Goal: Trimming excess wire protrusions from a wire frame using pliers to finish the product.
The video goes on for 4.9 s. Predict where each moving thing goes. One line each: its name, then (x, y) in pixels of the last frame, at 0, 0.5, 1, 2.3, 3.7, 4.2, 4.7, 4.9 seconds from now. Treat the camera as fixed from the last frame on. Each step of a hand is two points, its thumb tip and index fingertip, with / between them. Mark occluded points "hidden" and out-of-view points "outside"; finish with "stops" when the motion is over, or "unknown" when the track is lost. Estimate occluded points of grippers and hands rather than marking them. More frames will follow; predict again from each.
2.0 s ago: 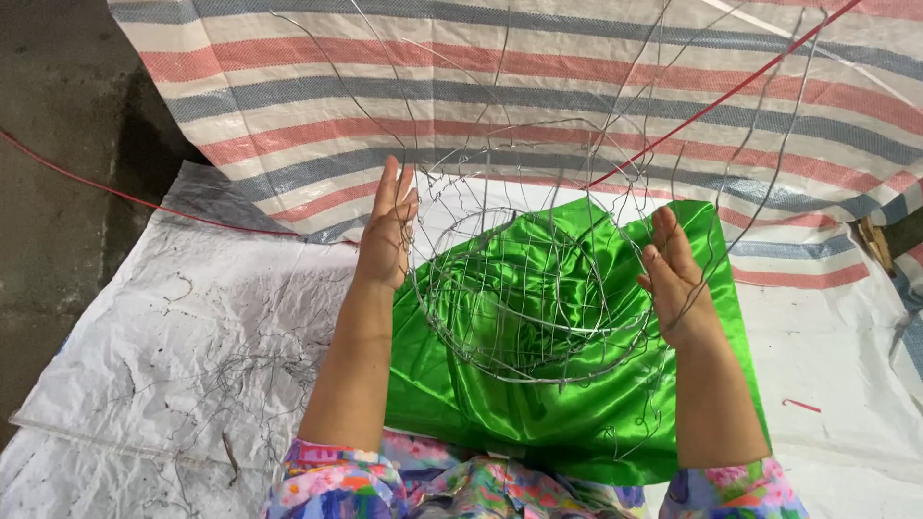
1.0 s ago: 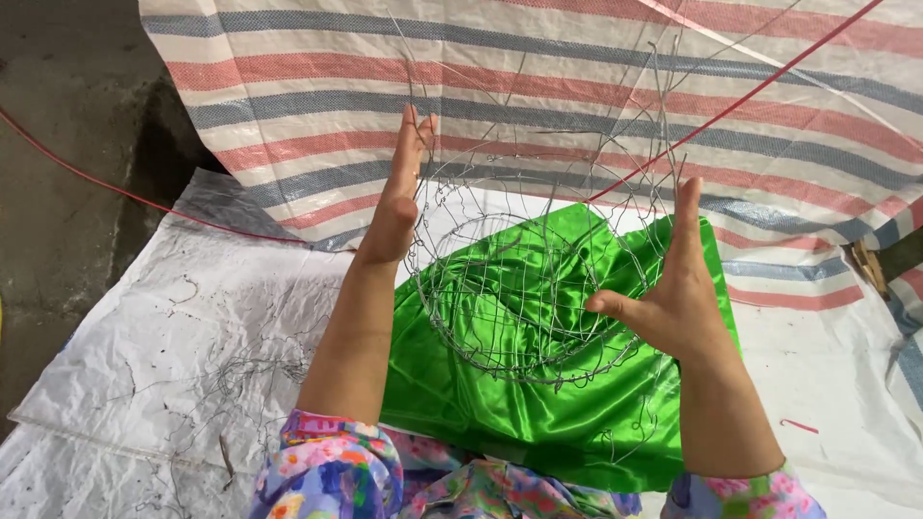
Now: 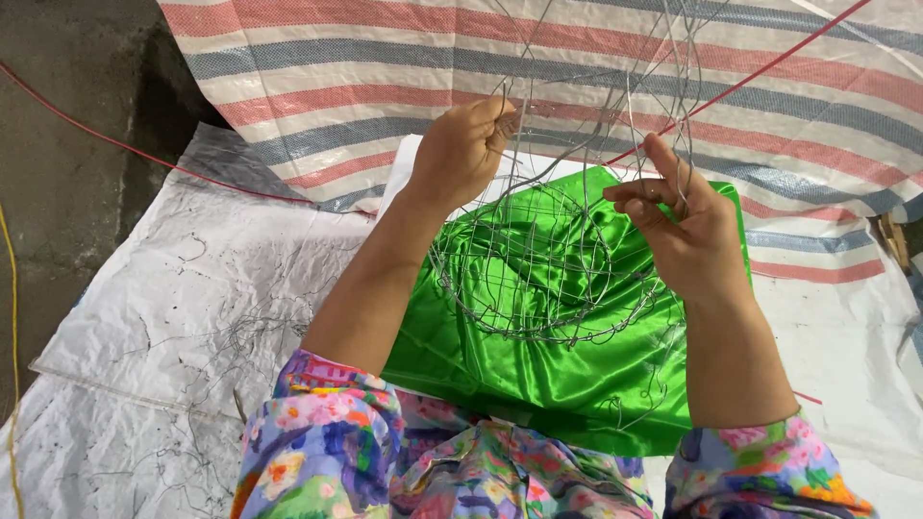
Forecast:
wire basket frame: (555, 223) (561, 220) (571, 194) (545, 194) (556, 201) (587, 138) (643, 134) (636, 134)
green satin cloth: (560, 314) (560, 314) (560, 314) (560, 314) (552, 308) (534, 316) (518, 309) (527, 289)
left hand: (517, 119)/(511, 129) (514, 102)/(512, 97) (465, 64)/(474, 66) (332, 204)/(294, 152) (437, 270)/(431, 241) (385, 274)/(353, 258) (484, 176)/(481, 175) (432, 149)/(430, 142)
right hand: (629, 200)/(646, 138) (684, 162)/(684, 154) (776, 98)/(773, 95) (819, 27)/(816, 13) (636, 286)/(606, 299) (913, 205)/(845, 236) outside/(899, 286) outside/(889, 280)

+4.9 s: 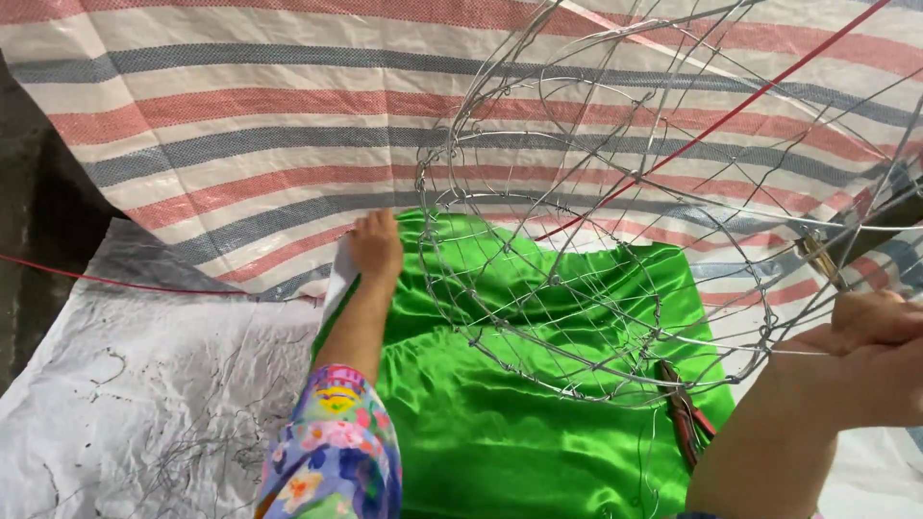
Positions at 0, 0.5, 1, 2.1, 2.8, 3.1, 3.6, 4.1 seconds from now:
wire basket frame: (613, 216) (591, 240) (570, 255) (557, 294) (557, 302) (552, 297) (545, 285) (524, 298)
green satin cloth: (519, 375) (513, 354) (513, 369) (550, 390) (565, 392) (555, 378) (546, 377) (574, 380)
left hand: (390, 224)/(387, 217) (314, 213)/(310, 216) (324, 262)/(304, 240) (278, 419)/(276, 441) (315, 323)/(297, 314) (369, 236)/(361, 247) (337, 239)/(330, 234) (370, 429)/(324, 397)
right hand: outside/(898, 366) (916, 342)/(851, 362) (900, 345)/(838, 350) (847, 318)/(787, 337) (837, 323)/(777, 337) (839, 319)/(781, 333) (811, 316)/(755, 325) (763, 311)/(720, 324)

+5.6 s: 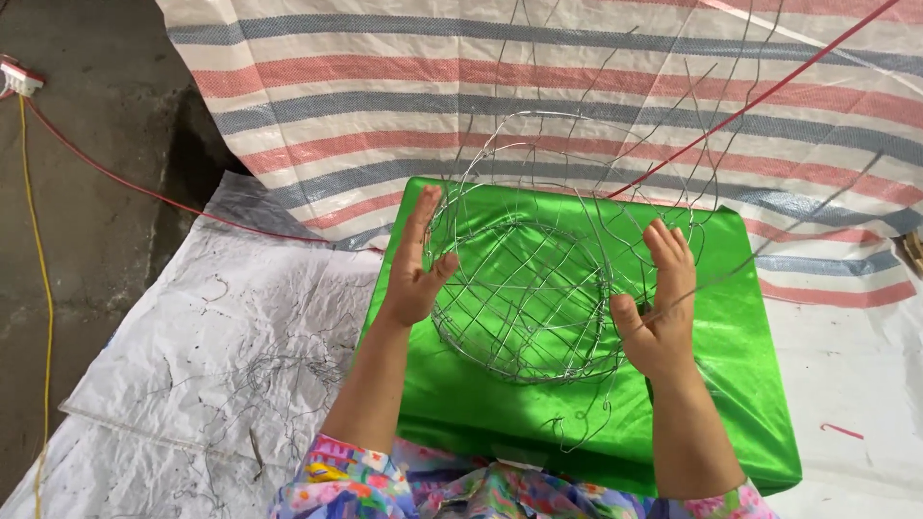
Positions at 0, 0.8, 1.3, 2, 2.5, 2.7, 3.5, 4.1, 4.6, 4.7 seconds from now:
wire basket frame: (545, 259) (549, 255) (558, 226) (542, 243) (559, 241) (555, 249) (546, 251) stops
left hand: (459, 253)/(433, 184) (431, 212)/(442, 190) (408, 208)/(410, 170) (515, 358)/(449, 301) (507, 281)/(494, 225) (511, 268)/(523, 236) (520, 254)/(529, 229) (518, 255)/(535, 224) (555, 307)/(542, 268) (568, 319)/(564, 264)
right hand: (617, 300)/(649, 226) (665, 310)/(694, 288) (722, 260)/(736, 228) (659, 152)/(636, 146) (724, 207)/(717, 204) (722, 285)/(716, 280) (588, 326)/(596, 301) (576, 320)/(571, 296) (565, 317)/(561, 301) (559, 316)/(557, 304)

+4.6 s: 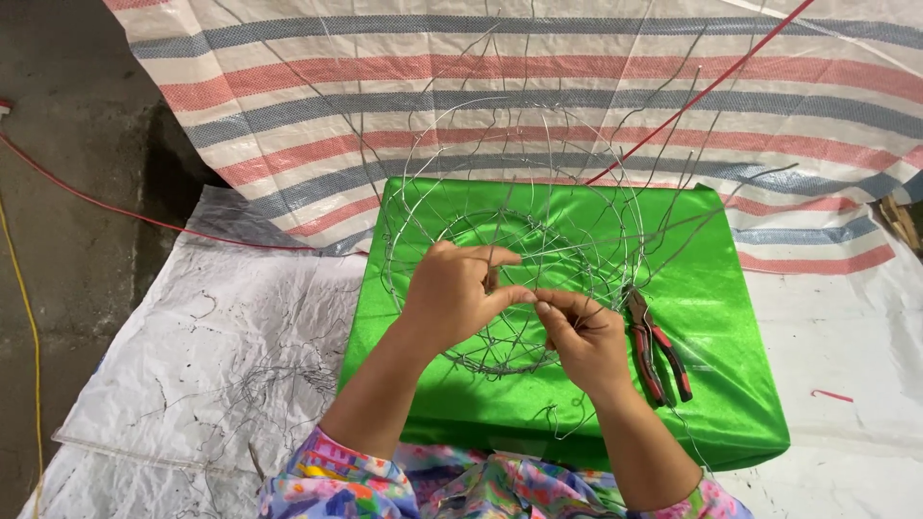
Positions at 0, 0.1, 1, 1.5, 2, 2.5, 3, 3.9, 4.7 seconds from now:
left hand: (529, 298)/(514, 261) (542, 309)/(535, 256) (544, 284)/(516, 287) (540, 294)/(527, 279) (541, 317)/(533, 266) (542, 315)/(539, 263) (544, 310)/(541, 255) (534, 302)/(546, 254) (542, 304)/(545, 268)
right hand: (543, 308)/(538, 293) (537, 308)/(535, 297) (552, 318)/(538, 305) (544, 245)/(535, 223) (542, 246)/(543, 227) (548, 257)/(552, 268) (545, 256)/(542, 272) (562, 356)/(570, 299) (569, 333)/(554, 325)

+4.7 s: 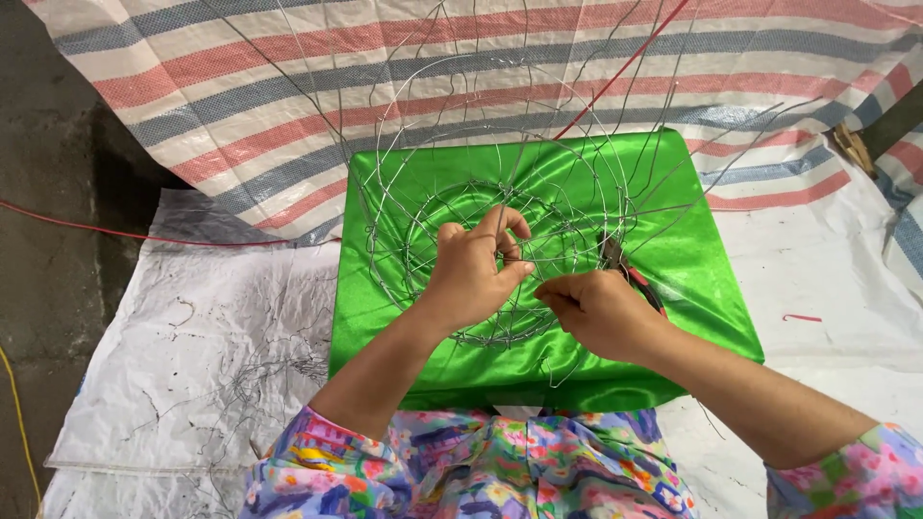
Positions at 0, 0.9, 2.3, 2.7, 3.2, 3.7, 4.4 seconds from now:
left hand: (526, 272)/(525, 235) (540, 264)/(543, 255) (550, 266)/(540, 251) (552, 266)/(538, 251) (548, 264)/(540, 252) (534, 309)/(500, 278) (537, 270)/(526, 251)
right hand: (556, 298)/(541, 292) (568, 327)/(572, 359) (571, 252)/(581, 256) (565, 275)/(554, 264) (558, 265)/(556, 267) (554, 267)/(556, 267) (550, 266)/(550, 273)

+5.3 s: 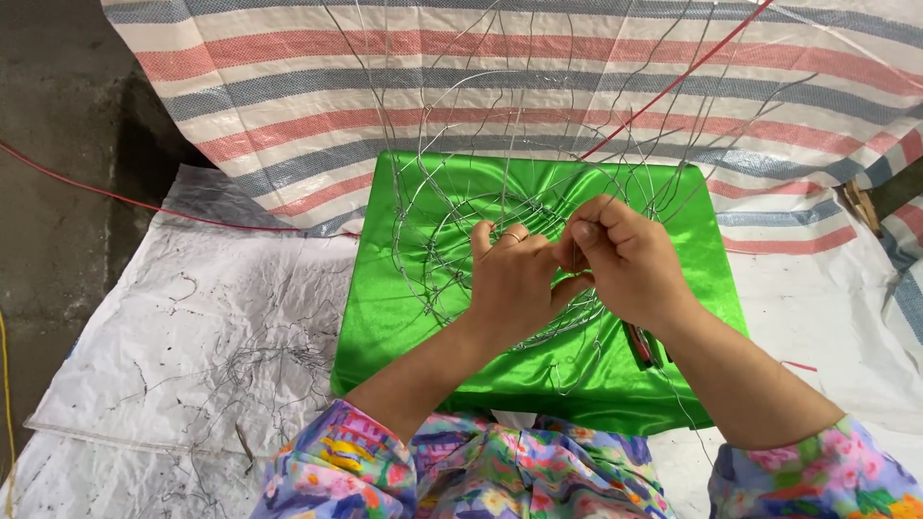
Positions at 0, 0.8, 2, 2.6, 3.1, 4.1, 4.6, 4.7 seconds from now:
wire basket frame: (519, 228) (520, 231) (519, 224) (524, 219) (518, 234) (522, 204) (511, 220) (508, 232)
left hand: (593, 273)/(557, 266) (580, 259)/(563, 260) (587, 255)/(564, 274) (556, 304)/(550, 277) (394, 213)/(347, 175) (401, 244)/(363, 172) (511, 354)/(440, 304) (521, 370)/(457, 319)
right hand: (573, 224)/(561, 237) (602, 182)/(584, 199) (620, 161)/(595, 187) (689, 292)/(691, 267) (608, 321)/(633, 284) (582, 329)/(596, 304) (626, 199)/(634, 198) (615, 209)/(614, 188)

